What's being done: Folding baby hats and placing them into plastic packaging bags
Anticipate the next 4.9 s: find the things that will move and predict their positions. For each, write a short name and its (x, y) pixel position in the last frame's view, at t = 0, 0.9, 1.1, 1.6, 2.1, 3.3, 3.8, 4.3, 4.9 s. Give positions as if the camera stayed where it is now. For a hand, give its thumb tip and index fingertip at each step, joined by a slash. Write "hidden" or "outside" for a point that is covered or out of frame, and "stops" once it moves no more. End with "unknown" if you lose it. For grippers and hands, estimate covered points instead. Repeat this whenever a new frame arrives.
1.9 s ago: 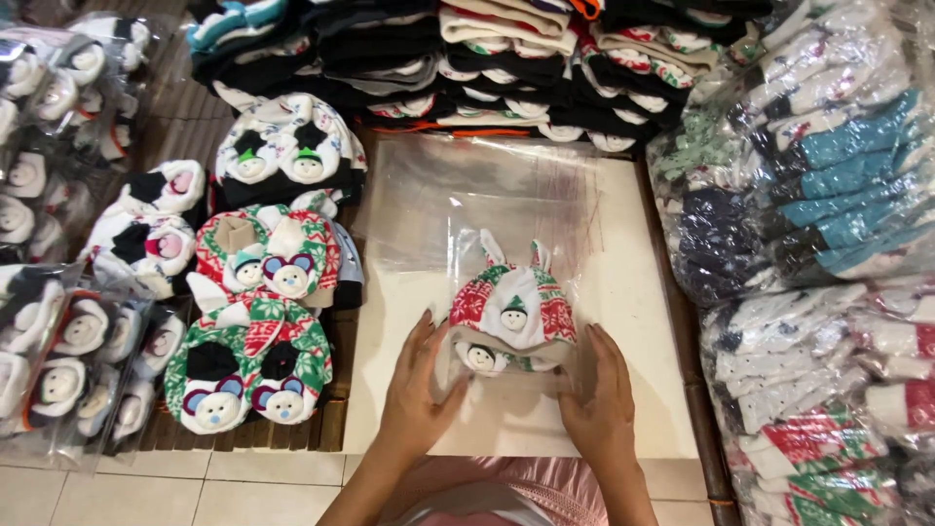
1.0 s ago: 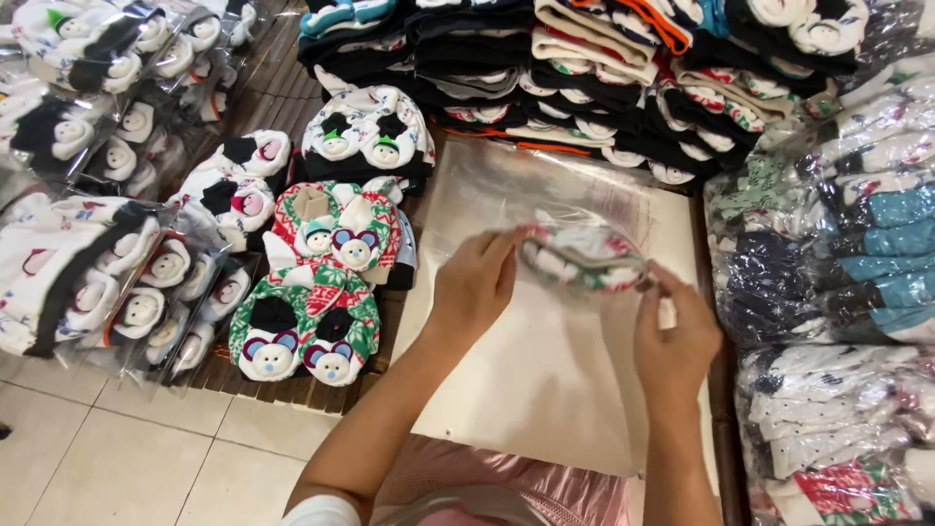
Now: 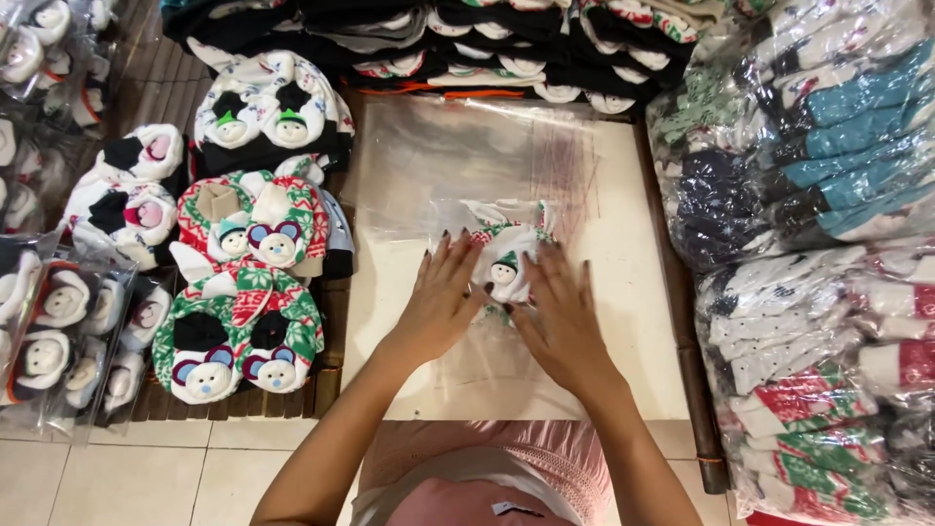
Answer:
red and green baby hat set in clear bag: (505, 273) (507, 278) (506, 278) (508, 277) (505, 277) (497, 283) (503, 283) (503, 286) (496, 307)
left hand: (482, 284)/(475, 237) (486, 397)/(471, 323) (460, 364)/(460, 339) (446, 364)/(454, 331) (448, 371)/(458, 361) (427, 258)/(426, 237) (429, 266)/(425, 238) (426, 256)/(420, 230) (418, 263)/(412, 234)
right hand: (517, 309)/(528, 255) (520, 436)/(524, 430) (503, 448)/(509, 440) (453, 380)/(463, 332) (441, 398)/(459, 339) (431, 390)/(451, 340) (463, 398)/(480, 354) (488, 366)/(458, 327) (491, 381)/(456, 355)

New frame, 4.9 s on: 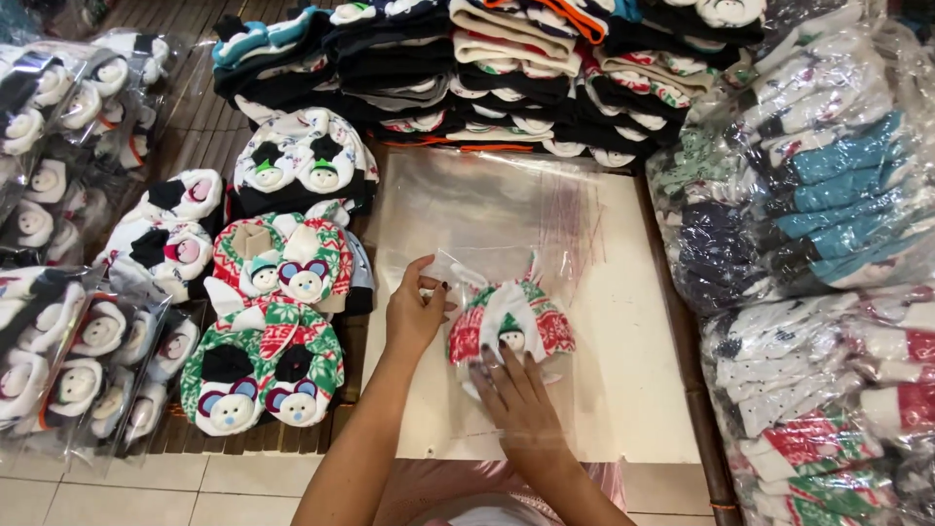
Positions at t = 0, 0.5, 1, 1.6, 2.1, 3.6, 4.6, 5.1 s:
red and green baby hat set in clear bag: (510, 330) (511, 323) (511, 317) (509, 292) (503, 290) (514, 294) stops
left hand: (439, 286)/(434, 259) (458, 313)/(437, 274) (470, 412)/(475, 391) (468, 404)/(480, 392) (462, 411)/(475, 391) (520, 321)/(512, 276) (446, 349)/(446, 342) (436, 347)/(438, 342)
right hand: (506, 398)/(474, 371) (499, 404)/(486, 367) (482, 411)/(476, 364) (471, 381)/(477, 337) (483, 411)/(502, 359) (524, 319)/(532, 280) (575, 357)/(569, 358) (580, 356)/(577, 352)

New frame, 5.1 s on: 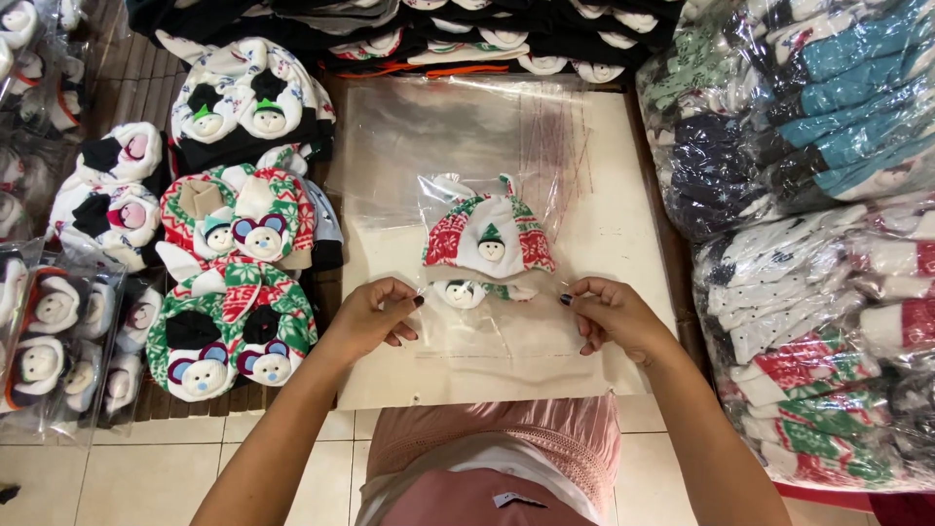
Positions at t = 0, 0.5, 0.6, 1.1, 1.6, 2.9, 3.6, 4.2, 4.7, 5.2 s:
red and green baby hat set in clear bag: (489, 247) (501, 219) (504, 216) (497, 252) (476, 285) outside outside outside stops
white baby hat with ears and black brim: (82, 193) (82, 193) (82, 193) (82, 193) (82, 193) (82, 193) (82, 193) (95, 219) (111, 188) outside
white baby bootie with pink face: (121, 152) (121, 152) (121, 152) (121, 152) (121, 152) (121, 152) (121, 152) (120, 172) (85, 149) outside
left hand: (416, 306)/(419, 299) (423, 261)/(424, 256) (424, 257)/(423, 249) (418, 318)/(419, 304) (415, 319)/(403, 287) (53, 303)/outside outside (165, 202)/(113, 195) (84, 185)/(69, 174) outside
right hand: (570, 304)/(566, 298) (583, 267)/(582, 264) (587, 264)/(587, 260) (578, 314)/(586, 302) (551, 301)/(547, 287) (546, 313)/(549, 286) (540, 319)/(535, 298) (551, 310)/(545, 292) stops

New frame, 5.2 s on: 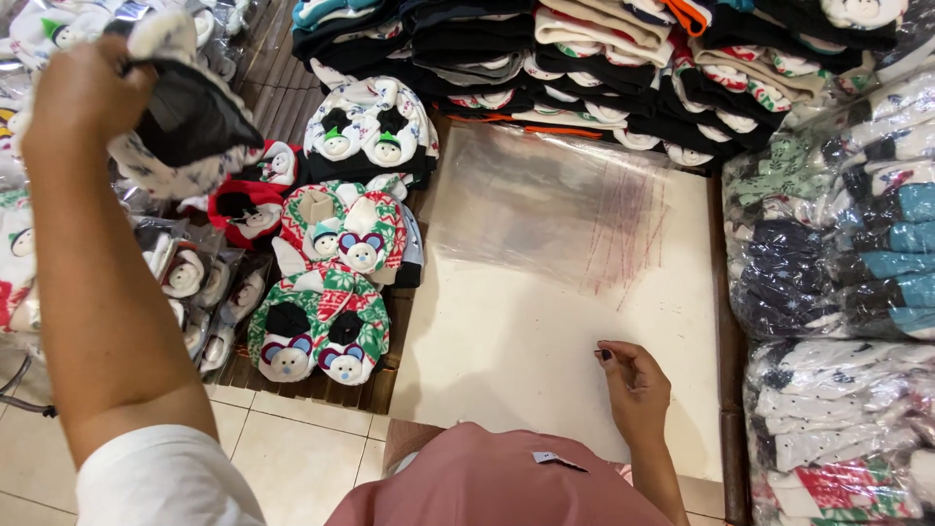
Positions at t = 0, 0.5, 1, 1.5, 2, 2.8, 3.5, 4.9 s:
white baby hat with ears and black brim: (178, 120) (481, 221) (576, 273) (575, 275) (575, 273) (591, 279) (591, 279) (592, 271)
white baby bootie with pink face: (164, 37) (541, 159) (609, 293) (614, 295) (637, 301) (619, 327) (620, 330) (635, 324)
white baby bootie with pink face: hidden hidden (554, 283) (549, 289) (552, 282) (562, 302) stops
left hand: (148, 74)/(141, 56) (498, 174)/(482, 175) (552, 319)/(582, 263) (557, 320)/(572, 290) (572, 276)/(576, 263) (565, 329)/(581, 289) (542, 334)/(550, 288) (568, 295)/(564, 286)
right hand: (607, 359)/(603, 345) (610, 354)/(605, 343) (626, 350)/(621, 342) (612, 313)/(616, 293) (629, 332)/(632, 327) (611, 347)/(612, 333) (627, 348)/(623, 334) (562, 347)/(565, 318)

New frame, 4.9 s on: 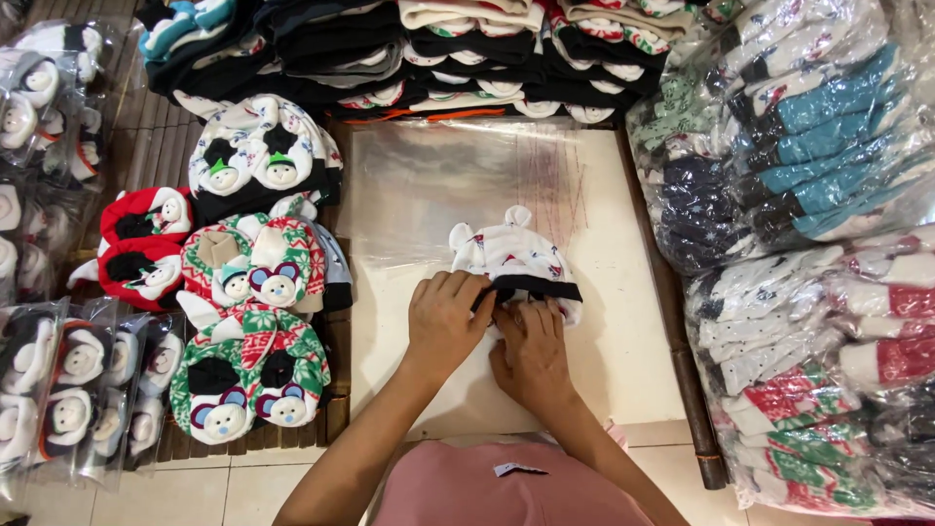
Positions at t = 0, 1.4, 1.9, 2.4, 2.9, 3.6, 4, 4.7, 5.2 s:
white baby bootie with pink face: (555, 308) (555, 308) (545, 324) (540, 322) (539, 319) (547, 320) stops
white baby bootie with pink face: (489, 304) (496, 326) stops
left hand: (492, 293)/(486, 285) (477, 322)/(480, 311) (471, 330)/(474, 317) stops
right hand: (501, 343)/(496, 315) (497, 342)/(492, 335) (554, 342)/(550, 328) (551, 338)/(550, 320) (503, 338)/(497, 330) (509, 334)/(509, 329) (515, 325)/(512, 327) (521, 338)/(520, 337) (508, 345)/(499, 335)

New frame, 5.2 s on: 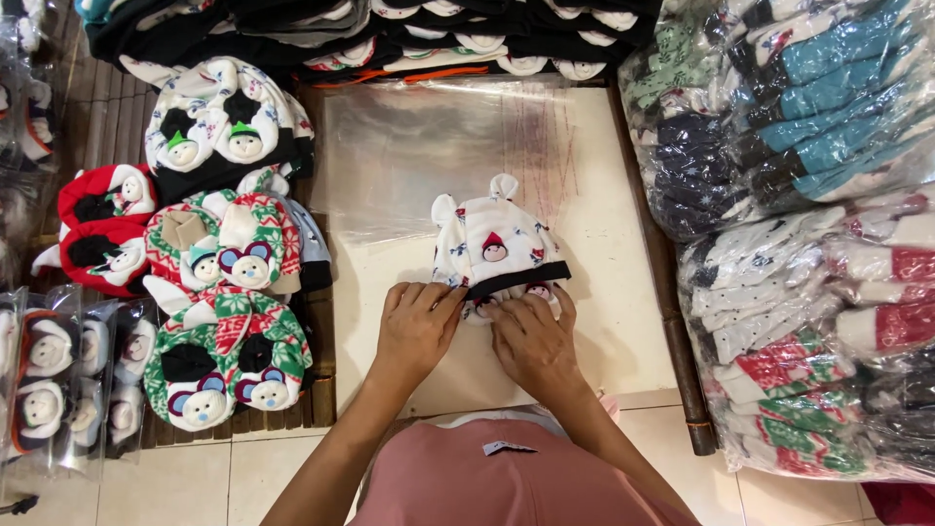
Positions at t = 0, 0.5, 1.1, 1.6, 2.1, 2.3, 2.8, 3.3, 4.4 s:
white baby hat with ears and black brim: (497, 245) (494, 246) (488, 243) (499, 244) (499, 244) (499, 244) (491, 245) (479, 252) (635, 269)
empty clear plastic bag: hidden hidden hidden hidden hidden hidden hidden (444, 159) (448, 205)
left hand: (462, 306)/(465, 293) (461, 308)/(465, 294) (447, 294)/(448, 268) (452, 297)/(452, 268) (443, 285)/(421, 259) (453, 280)/(427, 259) (469, 284)/(434, 226) (473, 286)/(457, 222) (465, 269)/(482, 233)
right hand: (498, 319)/(488, 310) (523, 298)/(522, 295) (533, 280)/(518, 255) (319, 436)/(288, 396) (552, 395)/(547, 315) (558, 259)/(577, 230) (522, 261)/(554, 255) (465, 321)/(482, 274) (651, 301)/(666, 283)

